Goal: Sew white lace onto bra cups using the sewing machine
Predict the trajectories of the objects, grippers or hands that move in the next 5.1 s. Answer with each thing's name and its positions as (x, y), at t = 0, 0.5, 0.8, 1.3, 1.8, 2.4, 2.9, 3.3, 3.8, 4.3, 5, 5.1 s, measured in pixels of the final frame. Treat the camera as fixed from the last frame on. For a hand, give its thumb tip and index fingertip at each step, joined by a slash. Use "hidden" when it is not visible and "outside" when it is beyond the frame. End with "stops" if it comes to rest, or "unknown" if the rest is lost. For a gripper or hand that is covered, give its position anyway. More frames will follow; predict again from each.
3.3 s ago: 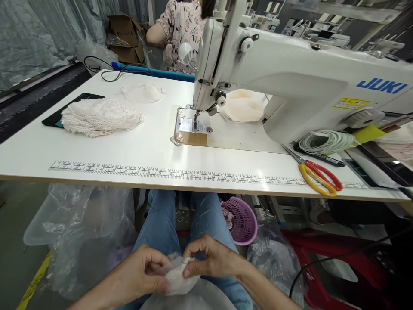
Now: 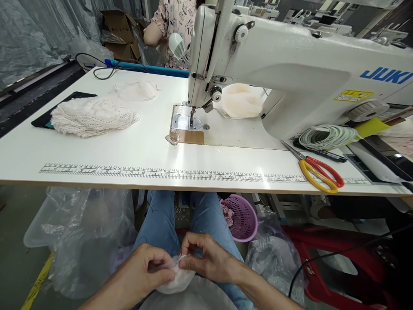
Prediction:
left hand: (173, 271)/(170, 281) (175, 268)/(173, 279) (176, 268)/(171, 278) (177, 279)/(173, 288) (178, 292)/(174, 289) (177, 260)/(176, 287) (176, 281)/(182, 268) (173, 282)/(181, 268) (173, 291)/(180, 271) (170, 281)/(175, 289) (169, 289)/(169, 297) (167, 288)/(168, 296)
right hand: (178, 268)/(185, 261) (180, 285)/(179, 260) (183, 285)/(185, 264) (190, 286)/(186, 271) (181, 283)/(184, 272) (190, 270)/(193, 257) (192, 259)/(193, 250) (191, 259)/(193, 251) (192, 266)/(194, 253) (193, 267)/(194, 255) (188, 270)/(187, 263) (188, 266)/(189, 263)

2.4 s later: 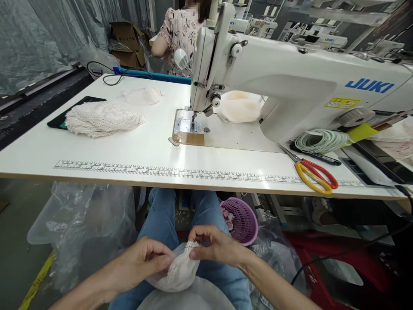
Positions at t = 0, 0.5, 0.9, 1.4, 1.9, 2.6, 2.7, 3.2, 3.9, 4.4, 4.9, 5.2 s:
white lace and mesh bra cup piece: (177, 270) (182, 263) (181, 263) (181, 264) (180, 266) (176, 275) (177, 274) (174, 276) (173, 271) (169, 269) (178, 265) (184, 251)
left hand: (178, 251)/(176, 277) (177, 270)/(182, 261) (174, 272)/(181, 260) (173, 280)/(180, 263) (171, 272)/(176, 280) (170, 279)/(170, 287) (168, 279)/(168, 287) (166, 279)/(166, 284) (169, 265)/(170, 271) (169, 258)/(170, 266) (187, 245)/(174, 256) (189, 230)/(167, 241)
right hand: (190, 260)/(192, 251) (192, 251)/(193, 245) (191, 251)/(192, 246) (191, 258)/(194, 248) (192, 259)/(194, 250) (187, 262)/(187, 257) (188, 258)/(189, 257) (188, 267)/(187, 260) (189, 260)/(185, 250) (183, 259)/(182, 257) (193, 243)/(191, 252) (214, 233)/(209, 241)

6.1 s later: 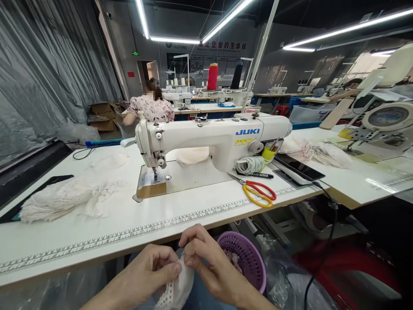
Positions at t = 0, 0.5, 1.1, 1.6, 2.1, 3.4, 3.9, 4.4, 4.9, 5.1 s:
white lace and mesh bra cup piece: (176, 286) (175, 291) (182, 296) (184, 289) (175, 207) (163, 181) (159, 179) (161, 178) (160, 175) (159, 174)
left hand: (188, 263)/(173, 279) (184, 271)/(166, 299) (191, 273)/(189, 308) (189, 286)/outside unknown
right hand: (190, 259)/(189, 269) (233, 261)/(223, 266) (193, 283)/(191, 292) (223, 279)/(219, 273) (176, 196)/(179, 194) (162, 180)/(161, 177) (160, 183)/(162, 181) (162, 187)/(162, 189) (161, 182)/(162, 184) (156, 187)/(159, 181)

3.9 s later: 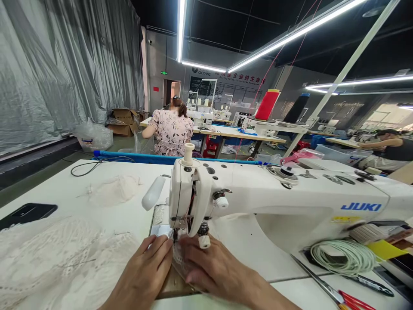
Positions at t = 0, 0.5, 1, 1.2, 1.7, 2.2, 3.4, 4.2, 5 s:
white lace and mesh bra cup piece: (182, 258) (184, 251) (184, 248) (183, 247) (183, 249) (184, 251) (182, 250) (182, 252) (173, 250)
left hand: (164, 256)/(177, 251) (169, 265)/(179, 257) (162, 262)/(174, 261) (162, 261)/(176, 257) (167, 263)/(176, 256) (166, 266)/(180, 262) (167, 266)/(183, 258) (165, 257)/(182, 250) (155, 253)/(173, 239)
right hand: (185, 278)/(185, 261) (186, 280)/(184, 282) (186, 274)/(187, 275) (180, 301)/(183, 269) (183, 307)/(182, 267) outside/(180, 274) (189, 309)/(182, 265) outside/(183, 268) (181, 272)/(183, 249)

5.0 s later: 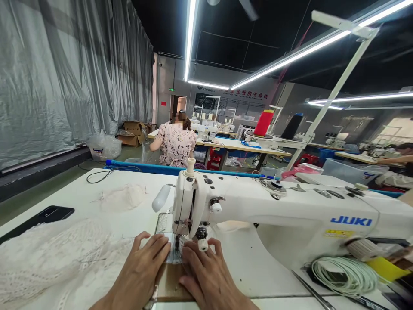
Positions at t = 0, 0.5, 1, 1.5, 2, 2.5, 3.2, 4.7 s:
white lace and mesh bra cup piece: (176, 255) outside hidden hidden hidden hidden hidden hidden
left hand: (159, 256)/(175, 245) outside unknown

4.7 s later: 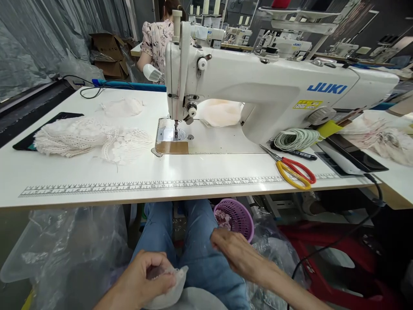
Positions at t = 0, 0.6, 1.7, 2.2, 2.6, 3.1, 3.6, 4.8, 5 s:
white lace and mesh bra cup piece: (168, 288) (180, 263) (181, 275) (172, 269) (181, 268) (182, 277) (179, 276) stops
left hand: (178, 277)/(170, 289) (176, 259)/(178, 269) (184, 263)/(179, 279) (183, 255)/(169, 272) (185, 258)/(174, 276) (181, 279)/(174, 282) (181, 273)/(172, 286) (179, 271)/(161, 280) (179, 270)/(160, 278)
right hand: (228, 251)/(217, 254) (194, 261)/(195, 267) (187, 268)/(189, 271) (189, 263)/(186, 270) (191, 257)/(193, 255) (187, 271)/(187, 272) (184, 274)/(182, 272) (185, 295)/(182, 275) (179, 272)/(184, 276)

